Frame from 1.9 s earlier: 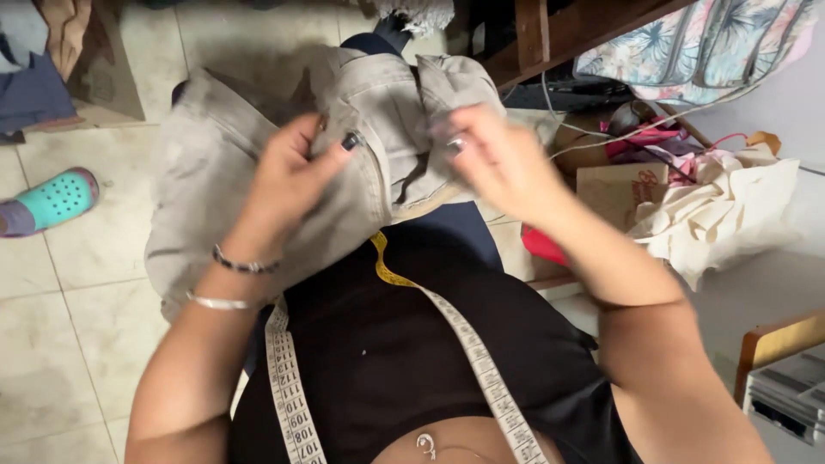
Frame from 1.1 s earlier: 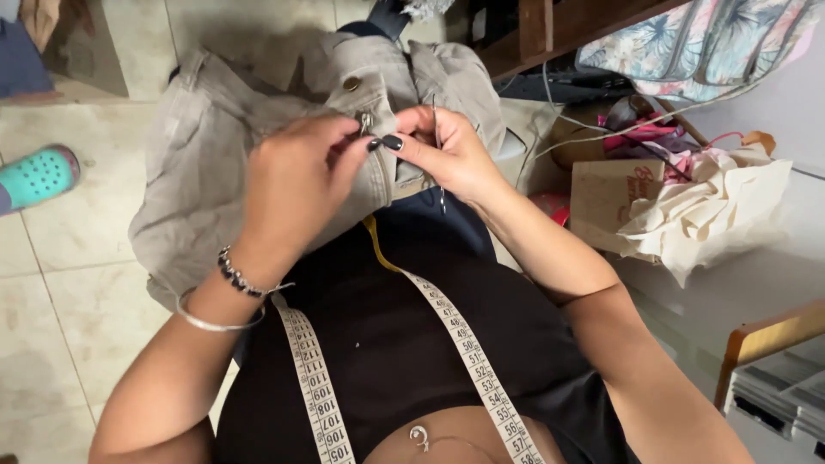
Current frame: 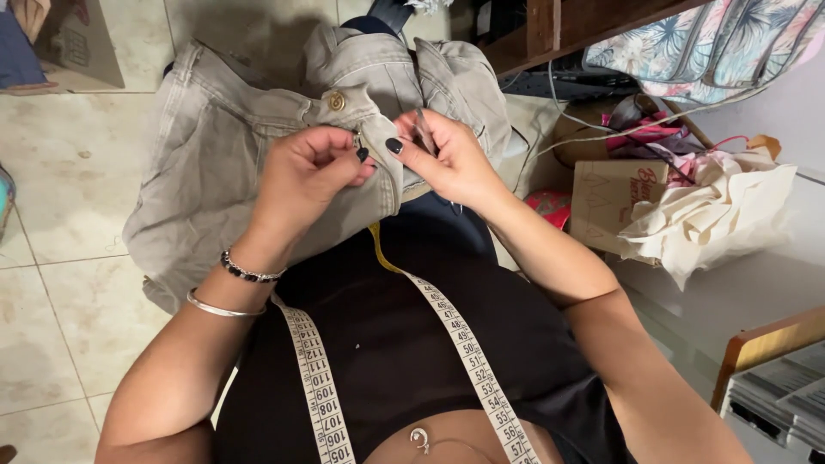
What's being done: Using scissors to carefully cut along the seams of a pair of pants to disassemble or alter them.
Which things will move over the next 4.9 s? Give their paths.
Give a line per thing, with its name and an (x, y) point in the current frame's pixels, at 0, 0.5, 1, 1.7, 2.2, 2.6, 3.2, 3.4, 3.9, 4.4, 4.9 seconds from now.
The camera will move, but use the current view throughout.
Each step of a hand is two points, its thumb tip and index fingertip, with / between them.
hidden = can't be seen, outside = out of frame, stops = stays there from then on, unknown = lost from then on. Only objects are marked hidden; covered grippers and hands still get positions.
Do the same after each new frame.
light gray pants: (284, 135) (284, 143) (276, 150) (273, 153) (279, 151) (279, 153) (284, 154) (280, 151) (279, 152) (293, 147) (297, 147)
metal scissors: (431, 147) (428, 174) (413, 176) (414, 174) (423, 183) (425, 187) (424, 189) (422, 171) (424, 170) (437, 129) (528, 137)
left hand: (364, 159)/(364, 149) (373, 157)/(372, 153) (369, 165)/(370, 162) (373, 167)/(374, 162) (372, 169)/(372, 167) (375, 168)/(375, 168) (374, 172)/(373, 169) (367, 171)/(367, 169) (369, 174)/(362, 171) (390, 147)/(390, 160) (394, 157)/(380, 173)
right hand: (394, 147)/(401, 139) (415, 178)/(420, 187) (411, 171)/(420, 172) (405, 160)/(412, 191) (408, 163)/(416, 205) (408, 167)/(412, 200) (399, 160)/(416, 195) (410, 171)/(417, 179) (392, 165)/(389, 165) (403, 135)/(409, 137) (528, 115)/(514, 116)

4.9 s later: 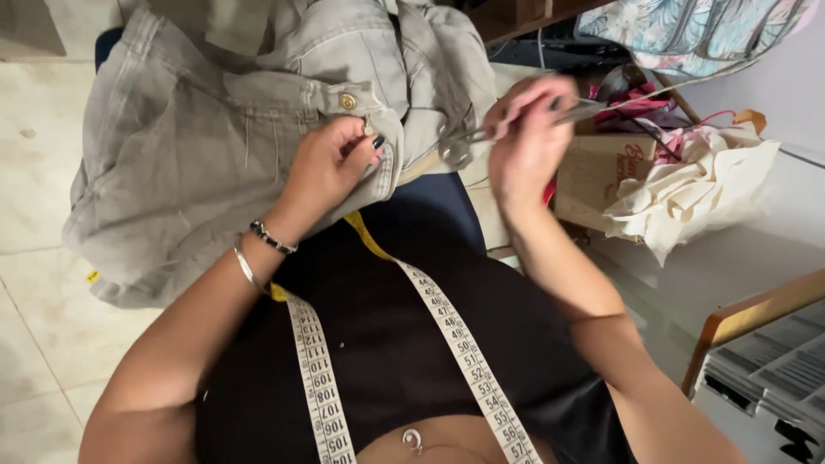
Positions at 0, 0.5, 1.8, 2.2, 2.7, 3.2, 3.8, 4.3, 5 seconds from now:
metal scissors: (522, 125) (488, 141) (468, 181) (453, 186) (453, 188) (453, 194) (460, 192) (401, 109) (409, 97)
left hand: (375, 144)/(359, 162) (372, 146)/(369, 155) (371, 140)/(370, 147) (371, 144)/(371, 157) (376, 145)/(372, 161) (379, 147)/(370, 160) (373, 146)/(365, 155) (364, 157)/(353, 164) (371, 158)/(367, 172)
right hand: (523, 100)/(507, 100) (446, 141)/(431, 127) (504, 254)/(489, 234) (489, 252)/(485, 237) (489, 253)/(483, 240) (477, 259)/(485, 251) (480, 252)/(493, 241) (382, 161)/(383, 142) (390, 133)/(398, 140)

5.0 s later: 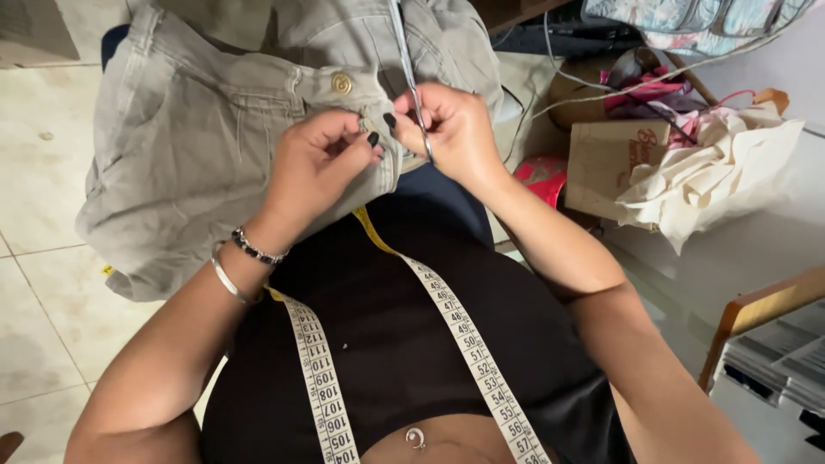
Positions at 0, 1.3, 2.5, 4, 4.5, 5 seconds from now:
light gray pants: (268, 126) (258, 127) (241, 148) (260, 117) (255, 112) (287, 118)
metal scissors: (410, 77) (442, 169) (403, 46) (419, 55) (424, 54) (451, 58)
left hand: (373, 139)/(369, 153) (376, 131)/(370, 140) (370, 145)/(359, 154) (371, 122)/(354, 144) (363, 117)/(359, 126) (418, 112)/(417, 107)
right hand: (392, 115)/(400, 121) (454, 227)/(474, 212) (384, 124)/(385, 106) (391, 102)/(397, 107) (395, 96)/(401, 102) (434, 93)/(454, 107)

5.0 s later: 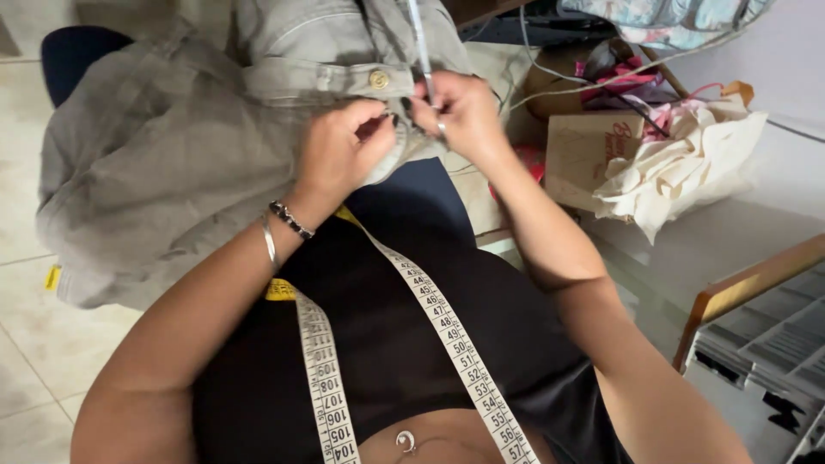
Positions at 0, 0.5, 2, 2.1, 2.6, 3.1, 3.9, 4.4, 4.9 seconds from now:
metal scissors: (425, 67) (482, 155) (441, 173) (438, 168) (464, 100) (441, 85) (484, 189) (441, 173) (438, 174)
left hand: (393, 126)/(392, 120) (386, 123)/(385, 126) (386, 137)/(379, 121) (384, 137)/(378, 121) (384, 136)/(379, 122) (390, 144)/(382, 138) (384, 143)/(376, 132) stops
right hand: (409, 103)/(431, 118) (488, 213)/(484, 197) (449, 220)/(464, 207) (448, 217)/(464, 203) (432, 162)/(439, 135) (407, 125)/(415, 125) (466, 222)/(476, 190) (455, 225)/(465, 205) (442, 218)/(457, 201)

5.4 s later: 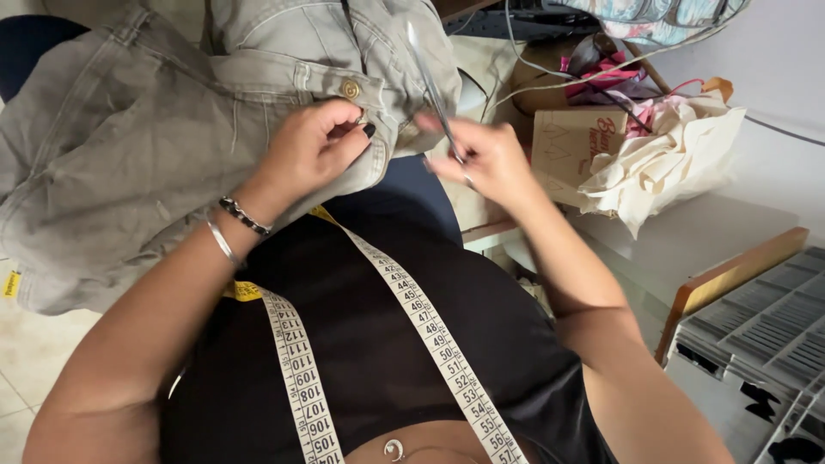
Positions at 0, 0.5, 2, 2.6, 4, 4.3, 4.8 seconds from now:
metal scissors: (437, 103) (403, 119) (424, 173) (417, 167) (429, 84) (425, 76) (410, 92)
left hand: (365, 139)/(363, 129) (361, 136)/(356, 126) (369, 142)/(363, 132) (368, 143)/(362, 134) (381, 139)/(363, 138) (366, 150)/(360, 151) (355, 87)/(344, 61)
right hand: (422, 168)/(431, 145) (377, 125)/(397, 133) (445, 233)/(449, 214) (422, 212)/(440, 202) (401, 129)/(399, 112) (399, 116)/(394, 114) (389, 134)/(389, 137)

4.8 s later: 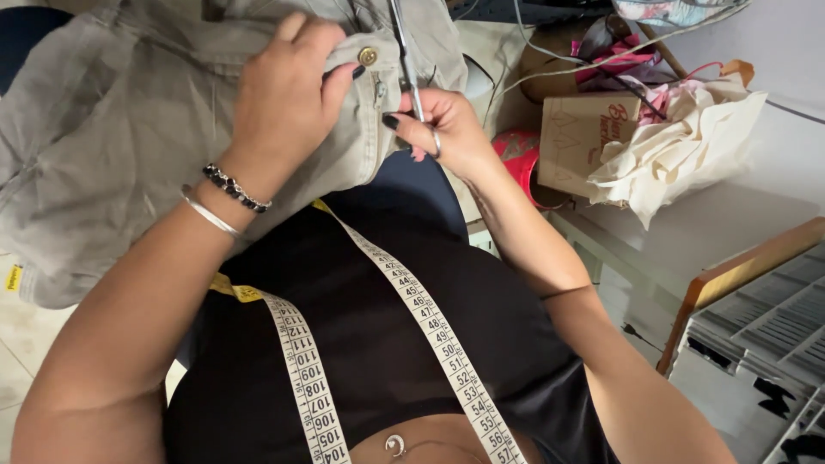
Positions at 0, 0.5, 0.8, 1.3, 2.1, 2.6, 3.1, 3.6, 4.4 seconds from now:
metal scissors: (410, 75) (410, 77) (415, 70) (399, 78) (463, 133) (426, 155) (428, 155) (429, 154) (414, 150)
left hand: (352, 71)/(339, 44) (362, 91)/(338, 117) (338, 108)/(332, 119) (352, 126)/(321, 144) (355, 107)/(339, 124) (356, 111)/(341, 125) (361, 114)/(343, 131) (359, 109)/(347, 125) (355, 105)/(332, 122)
right hand: (389, 119)/(388, 123) (379, 121)/(380, 119) (384, 110)/(388, 114) (371, 118)/(375, 118) (476, 186)/(454, 179) (449, 212)/(455, 210) (444, 209)/(459, 213) (442, 208)/(462, 208) (426, 208)/(443, 205)

